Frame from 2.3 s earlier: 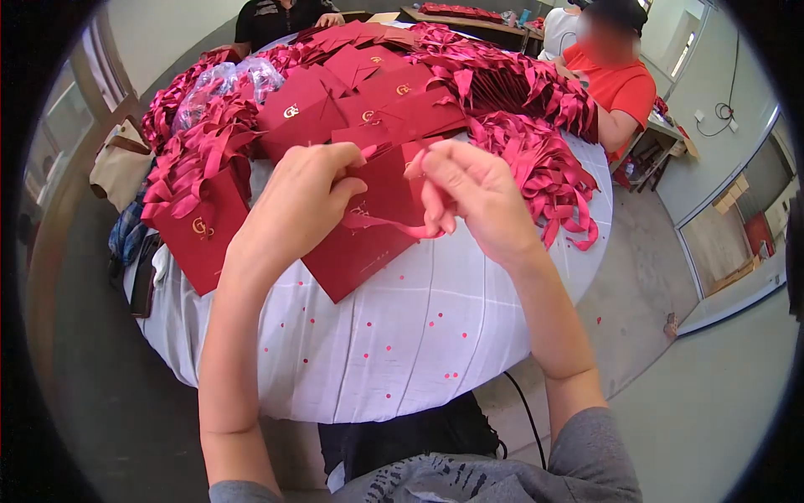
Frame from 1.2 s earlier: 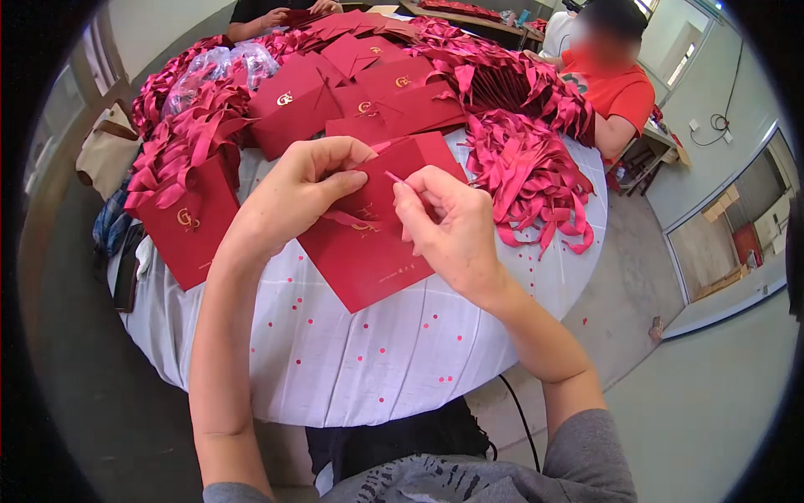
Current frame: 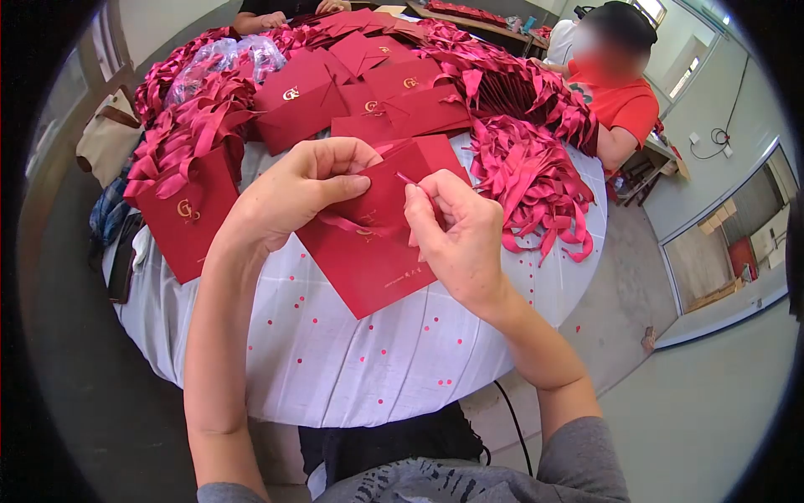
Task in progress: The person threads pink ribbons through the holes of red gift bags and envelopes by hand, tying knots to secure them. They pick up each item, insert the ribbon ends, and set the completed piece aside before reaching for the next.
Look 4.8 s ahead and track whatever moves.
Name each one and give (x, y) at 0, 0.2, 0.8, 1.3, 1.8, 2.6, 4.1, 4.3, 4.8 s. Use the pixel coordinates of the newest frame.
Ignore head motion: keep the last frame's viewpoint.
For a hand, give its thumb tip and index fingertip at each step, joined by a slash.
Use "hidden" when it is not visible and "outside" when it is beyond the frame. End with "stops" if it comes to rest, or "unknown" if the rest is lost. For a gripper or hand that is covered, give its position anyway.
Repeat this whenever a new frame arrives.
red gift bag with gold logo: (373, 235) (372, 235) (375, 234) (386, 232) (399, 234) (391, 249) (405, 262) (402, 261) (370, 262)
pink ribbon: (352, 226) (352, 226) (360, 228) (425, 204) (424, 184) (414, 255) (400, 151) (409, 145) (422, 143)
left hand: (369, 187)/(382, 173) (369, 188)/(382, 174) (376, 188)/(388, 170) (380, 192)/(393, 172) (392, 194)/(411, 171) (374, 230)/(376, 197) (396, 239)/(386, 224) (404, 242)/(388, 232) (284, 152)/(303, 140)
right hand: (408, 195)/(418, 209) (408, 196)/(418, 210) (406, 196)/(416, 206) (412, 201)/(431, 217) (417, 189)/(424, 193) (398, 200)/(400, 203) (396, 183)/(381, 186) (389, 166)/(378, 172) (404, 150)/(394, 161)

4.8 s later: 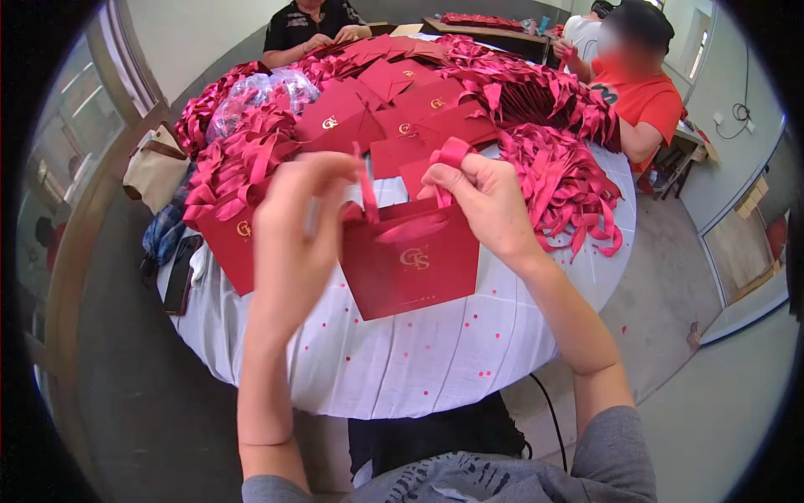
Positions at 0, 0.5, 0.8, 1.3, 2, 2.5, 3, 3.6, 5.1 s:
red gift bag with gold logo: (412, 262) (402, 283) (390, 297) (398, 294) (418, 306) (424, 311) (246, 259) (239, 261) (239, 261)
pink ribbon: (446, 161) (426, 182) (410, 199) (415, 201) (370, 231) (362, 250) (224, 224) stops
red gift bag with gold logo: (422, 174) (422, 174) (422, 174) (422, 174) (422, 174) (422, 174) (422, 174) (454, 200) (476, 221)
left hand: (336, 177)/(350, 166) (376, 211)/(371, 221) (346, 213)/(338, 211) (357, 248)/(369, 262) (383, 268)/(388, 271) (381, 273)/(396, 274) (210, 242)/(192, 236) (357, 231)/(350, 185) (419, 219)/(423, 202)
right hand: (434, 167)/(427, 178) (417, 197)/(413, 207) (398, 218)/(417, 224) (409, 209)/(411, 212) (361, 230)/(373, 237) (348, 243)/(350, 242) (450, 157)/(449, 148) (474, 190)/(485, 175) (530, 176)/(525, 164)

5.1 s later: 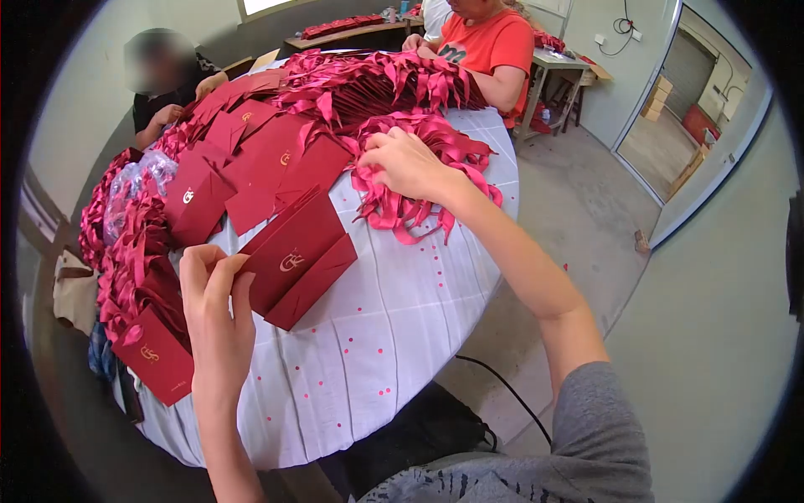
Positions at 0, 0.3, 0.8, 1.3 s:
red gift bag with gold logo: (297, 258) (289, 261) (257, 272) (237, 294)
pink ribbon: hidden (363, 179) (314, 220) (283, 280)
left hand: (244, 279)/(238, 263) (234, 274)/(232, 259) (204, 275)/(199, 271) (197, 277)/(199, 272)
right hand: (370, 175)/(362, 166) (372, 178)/(370, 172) (296, 172)/(277, 172) (232, 233)/(235, 243)

